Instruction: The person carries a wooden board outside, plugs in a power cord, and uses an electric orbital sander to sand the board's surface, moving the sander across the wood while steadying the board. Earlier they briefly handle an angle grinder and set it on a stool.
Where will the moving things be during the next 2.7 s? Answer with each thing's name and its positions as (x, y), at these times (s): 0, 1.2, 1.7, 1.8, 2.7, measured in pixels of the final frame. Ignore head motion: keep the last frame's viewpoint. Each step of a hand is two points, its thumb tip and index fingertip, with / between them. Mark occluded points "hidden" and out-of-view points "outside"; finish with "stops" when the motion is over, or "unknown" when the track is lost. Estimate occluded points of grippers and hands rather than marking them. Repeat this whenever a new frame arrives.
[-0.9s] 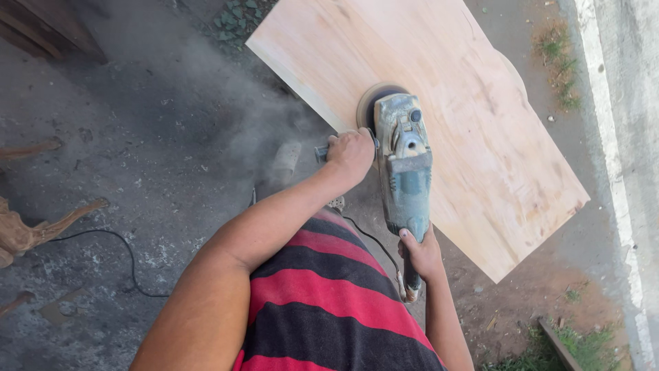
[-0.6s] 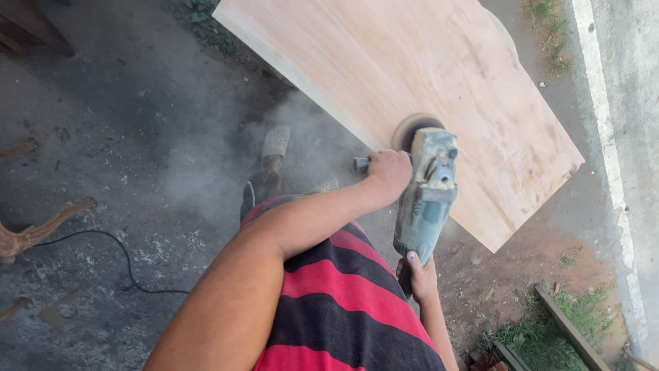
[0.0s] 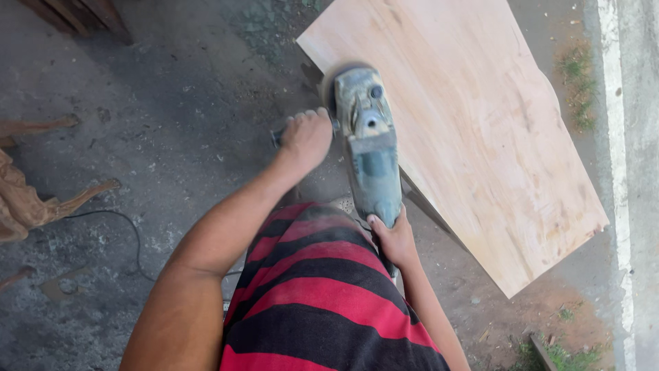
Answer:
blue-grey electric disc sander: (370, 147) (432, 240) (474, 287) (467, 288) (463, 225)
left hand: (323, 122)/(319, 122) (414, 212)/(410, 212) (478, 262)/(471, 256) (474, 264)/(467, 257) (455, 192)/(447, 184)
right hand: (371, 216)/(392, 199) (408, 293)/(421, 285) (431, 317)/(433, 316) (428, 318)/(430, 315) (431, 269)/(437, 273)

